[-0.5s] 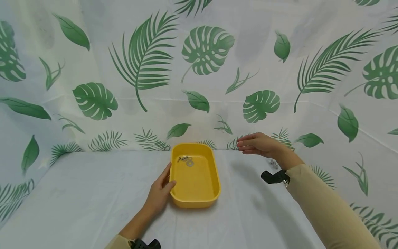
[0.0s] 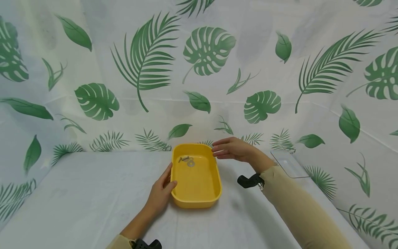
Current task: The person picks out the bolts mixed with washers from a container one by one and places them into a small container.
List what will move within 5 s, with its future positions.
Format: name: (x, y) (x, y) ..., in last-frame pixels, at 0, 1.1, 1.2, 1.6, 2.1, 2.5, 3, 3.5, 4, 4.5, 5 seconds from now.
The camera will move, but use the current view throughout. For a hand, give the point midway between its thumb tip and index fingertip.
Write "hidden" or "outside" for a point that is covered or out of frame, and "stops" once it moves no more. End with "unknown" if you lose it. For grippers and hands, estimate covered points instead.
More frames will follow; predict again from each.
small silver bolt: (185, 158) (185, 158) (185, 158) (181, 156) (176, 160) (176, 160) (176, 159) (178, 158) (190, 154) (207, 148) (236, 148)
right hand: (220, 146) (195, 155) (194, 155) (191, 153) (185, 157) (182, 159) (182, 159) (185, 158) (196, 155) (214, 150) (242, 147)

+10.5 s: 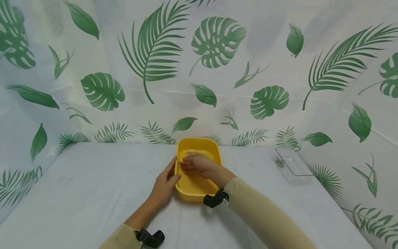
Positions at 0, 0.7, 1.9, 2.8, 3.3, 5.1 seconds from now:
short dark metal bolt: (181, 165) (180, 165) (193, 158) (248, 150) (277, 150) hidden
right hand: (190, 159) (187, 162) (200, 157) (253, 151) (283, 150) unknown

